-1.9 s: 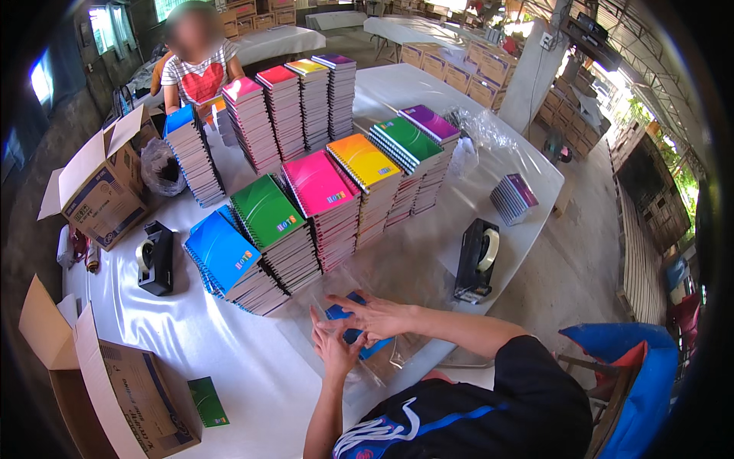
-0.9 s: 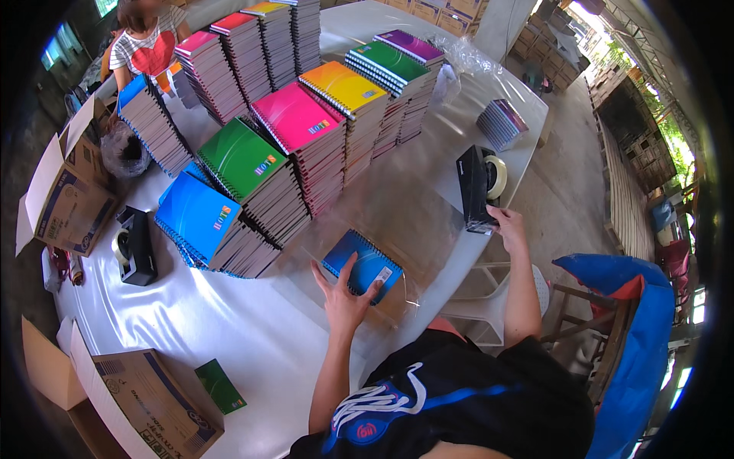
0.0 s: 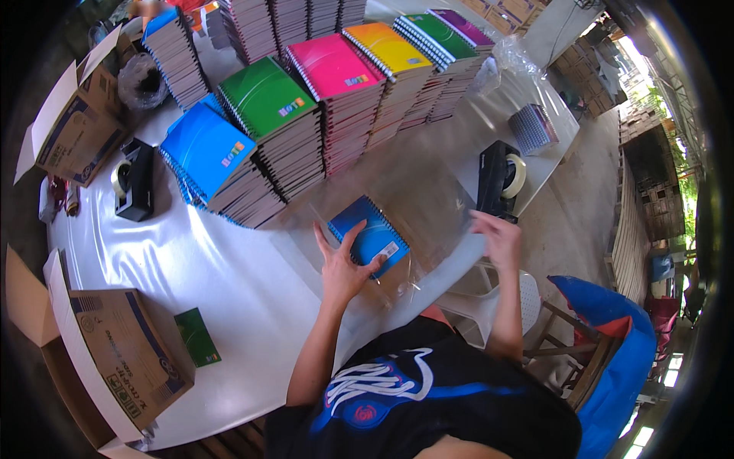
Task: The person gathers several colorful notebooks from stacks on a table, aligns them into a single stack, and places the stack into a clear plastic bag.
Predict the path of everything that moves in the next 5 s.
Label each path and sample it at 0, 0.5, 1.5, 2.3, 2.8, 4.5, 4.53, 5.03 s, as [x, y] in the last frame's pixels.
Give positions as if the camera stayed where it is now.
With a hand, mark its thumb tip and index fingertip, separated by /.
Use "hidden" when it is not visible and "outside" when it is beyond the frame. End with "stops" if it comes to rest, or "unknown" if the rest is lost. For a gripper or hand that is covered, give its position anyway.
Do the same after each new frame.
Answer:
plastic-wrapped bundle of notebooks: [368, 238] [367, 237] [369, 252] [371, 256] [371, 247] [374, 254] stops
left hand: [383, 260]/[358, 224] [382, 256]/[355, 219] [393, 294]/[333, 260] [358, 293]/[375, 269] [372, 299]/[378, 252] [354, 308]/[384, 258] stops
right hand: [475, 226]/[476, 206] [364, 242]/[359, 180] [378, 282]/[382, 221] [394, 281]/[393, 244] [397, 278]/[380, 253] [368, 234]/[344, 224] [370, 232]/[346, 218] [393, 265]/[373, 243]

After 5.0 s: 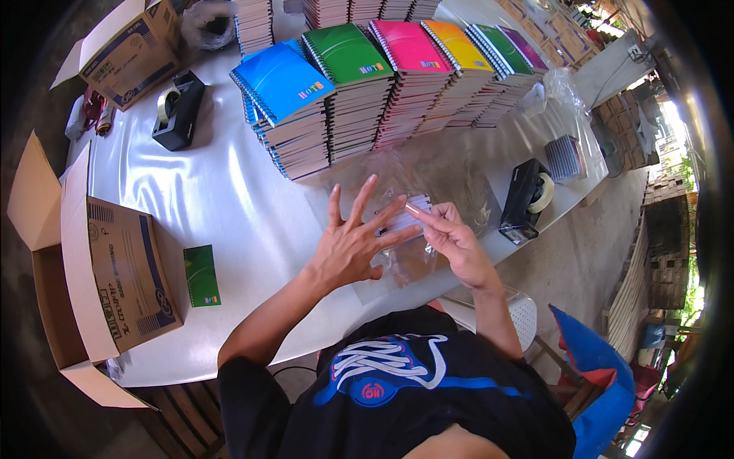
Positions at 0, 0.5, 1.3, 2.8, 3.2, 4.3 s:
left hand: [375, 275]/[418, 232] [371, 272]/[420, 230] [359, 265]/[405, 229] [363, 271]/[413, 231] unknown
right hand: [427, 236]/[412, 213] [607, 280]/[577, 296] [622, 375]/outside [565, 449]/[551, 443] [554, 441]/[547, 427] [403, 217]/[401, 166]

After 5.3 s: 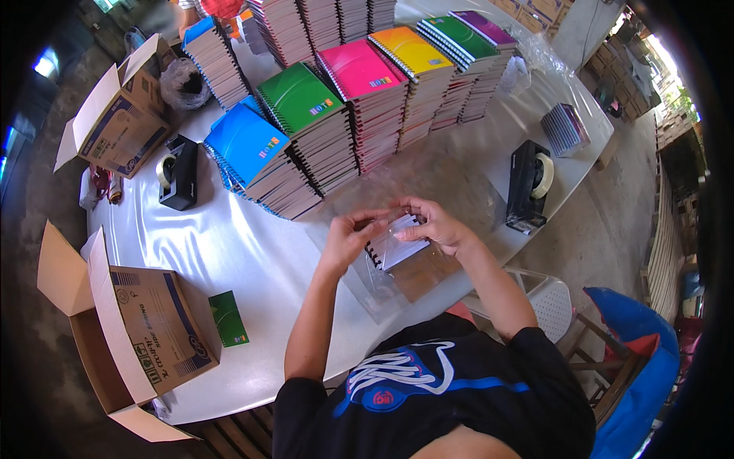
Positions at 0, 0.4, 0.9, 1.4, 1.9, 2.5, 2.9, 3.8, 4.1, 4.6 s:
left hand: [382, 224]/[382, 209] [387, 222]/[380, 203] [385, 215]/[388, 199] [391, 244]/[383, 217] [393, 268]/[403, 252] [392, 270]/[403, 258] [394, 270]/[398, 259] [409, 269]/[400, 220] [392, 275]/[348, 214] [400, 289]/[393, 258]
right hand: [399, 238]/[390, 208] [402, 241]/[396, 225] [405, 238]/[399, 225] [405, 237]/[400, 229] [528, 206]/[534, 195] [548, 217]/[541, 209] [504, 234]/[500, 235] [398, 279]/[406, 280] [406, 294]/[396, 252] [432, 272]/[442, 228]

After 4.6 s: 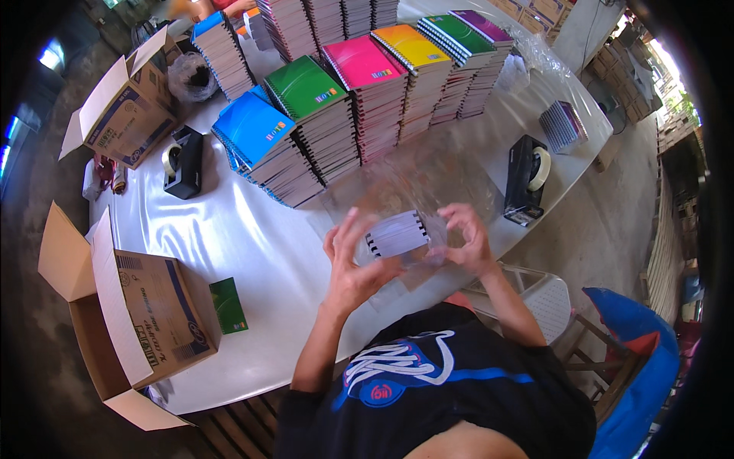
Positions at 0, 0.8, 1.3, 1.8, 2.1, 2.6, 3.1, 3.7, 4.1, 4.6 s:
left hand: [399, 275]/[391, 241] [378, 275]/[392, 238] [414, 277]/[400, 273] [380, 282]/[387, 246] [375, 277]/[395, 239] [367, 275]/[396, 238] [371, 277]/[408, 240] [370, 281]/[410, 241] [363, 284]/[411, 238] [381, 278]/[406, 241]
right hand: [429, 259]/[440, 215] [420, 264]/[398, 249] [408, 251]/[397, 241] [417, 278]/[398, 255] [423, 275]/[401, 269] [376, 200]/[364, 200] [536, 205]/[534, 208] [539, 220]/[541, 219] [406, 217]/[386, 165] [414, 249]/[400, 237]

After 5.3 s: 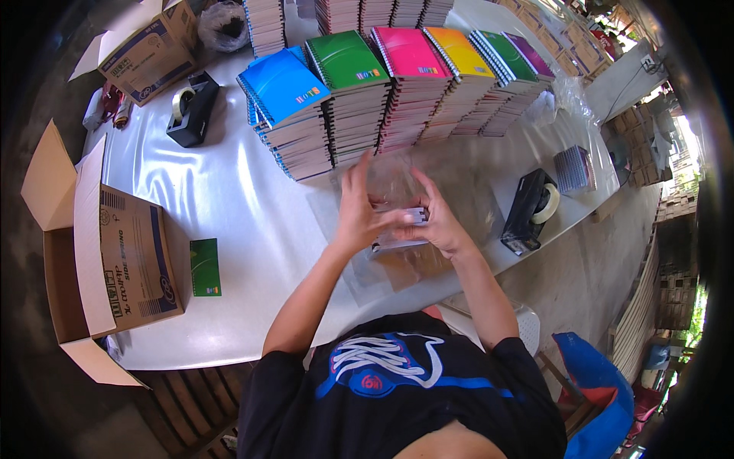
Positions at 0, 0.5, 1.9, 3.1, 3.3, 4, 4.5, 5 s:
plastic-wrapped bundle of notebooks: [400, 228] [400, 229] [392, 240] [400, 234] [401, 234] [401, 239] [492, 230] [595, 159]
left hand: [406, 219]/[380, 166] [401, 239]/[367, 182] [389, 256]/[390, 211] [387, 259]/[402, 244] [389, 259]/[396, 243] [388, 268]/[399, 231] [467, 290]/[506, 283] [412, 234]/[388, 200]
right hand: [395, 235]/[411, 176] [406, 201]/[394, 194] [408, 250]/[404, 247] [531, 264]/[537, 259] [471, 243]/[464, 246] [395, 263]/[400, 281] [512, 255]/[509, 214] [602, 166]/[594, 157]

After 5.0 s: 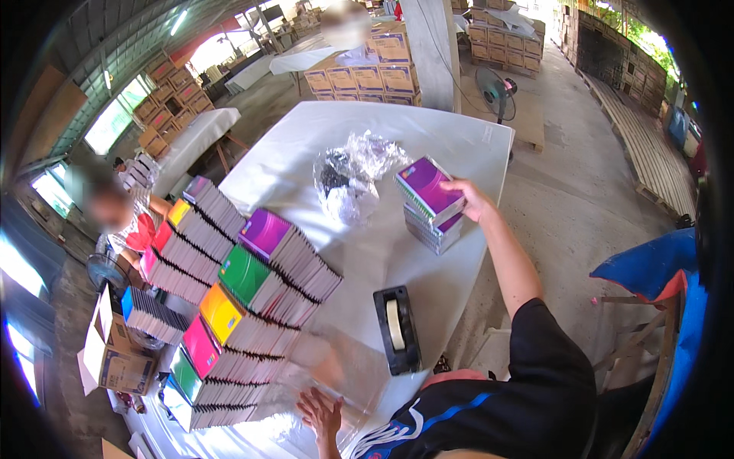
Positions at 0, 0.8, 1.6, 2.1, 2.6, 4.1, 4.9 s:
blue spiral notebooks: [174, 402] [174, 402] [166, 413] [222, 451] [222, 446] [212, 428] [216, 418]
green spiral notebooks: [185, 374] [185, 374] [185, 374] [199, 363] [198, 365] [242, 433] [212, 397]
pink spiral notebooks: [200, 345] [200, 345] [200, 345] [200, 345] [200, 345] [191, 332] [253, 421]
left hand: [342, 402]/[310, 391] [307, 408]/[270, 407] [187, 452]/[188, 430] [209, 456]/[218, 437] [209, 450]/[218, 431] [236, 442]/[234, 426] [243, 435]/[240, 411]
right hand: [439, 190]/[432, 184] [333, 252]/[318, 227] [181, 425]/[161, 404] [226, 383]/[195, 359] [218, 368]/[200, 368] [201, 335]/[194, 325] [242, 308]/[229, 300]

